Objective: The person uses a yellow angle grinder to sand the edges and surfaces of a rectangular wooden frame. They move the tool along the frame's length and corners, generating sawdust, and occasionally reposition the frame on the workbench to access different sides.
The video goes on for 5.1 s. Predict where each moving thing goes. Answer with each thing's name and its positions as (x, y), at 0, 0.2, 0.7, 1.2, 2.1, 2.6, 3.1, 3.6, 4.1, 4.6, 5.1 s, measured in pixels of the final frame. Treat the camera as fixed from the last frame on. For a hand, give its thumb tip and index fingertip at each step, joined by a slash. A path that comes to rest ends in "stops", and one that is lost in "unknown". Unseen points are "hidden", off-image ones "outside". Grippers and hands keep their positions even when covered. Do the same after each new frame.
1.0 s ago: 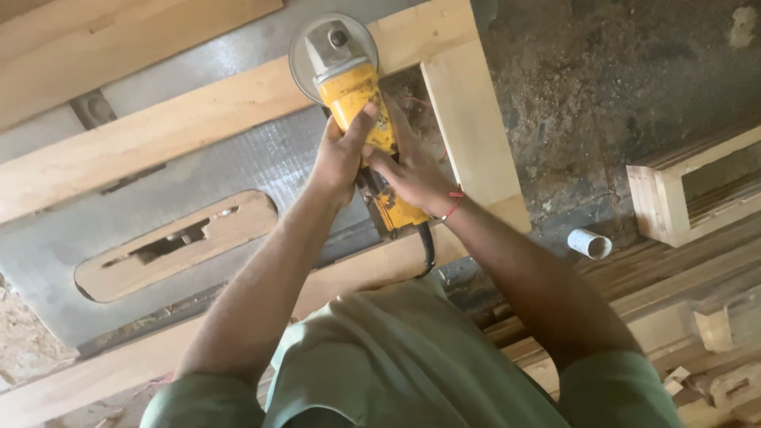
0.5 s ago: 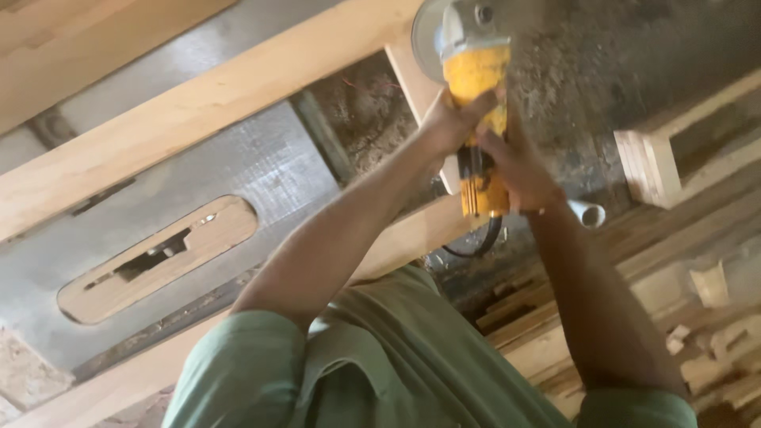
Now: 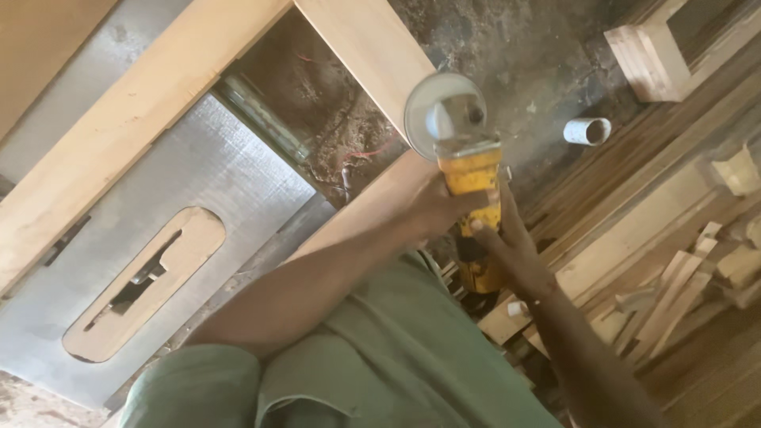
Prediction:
yellow angle grinder: (470, 178) (477, 214) (473, 220) (484, 234) (367, 298) (181, 427) outside outside (125, 227) (323, 41) (475, 200)
left hand: (491, 194)/(487, 170) (497, 239)/(493, 217) (496, 233)/(492, 215) (504, 254)/(499, 228) (386, 319)/(394, 300) outside/(204, 405) outside outside outside outside (166, 400)/(84, 423)
right hand: (476, 224)/(494, 173) (481, 261)/(497, 215) (478, 257)/(493, 207) (486, 276)/(501, 226) (384, 344)/(387, 285) outside/(209, 418) outside outside (145, 265)/(136, 206) (313, 76)/(318, 10) (463, 236)/(475, 182)

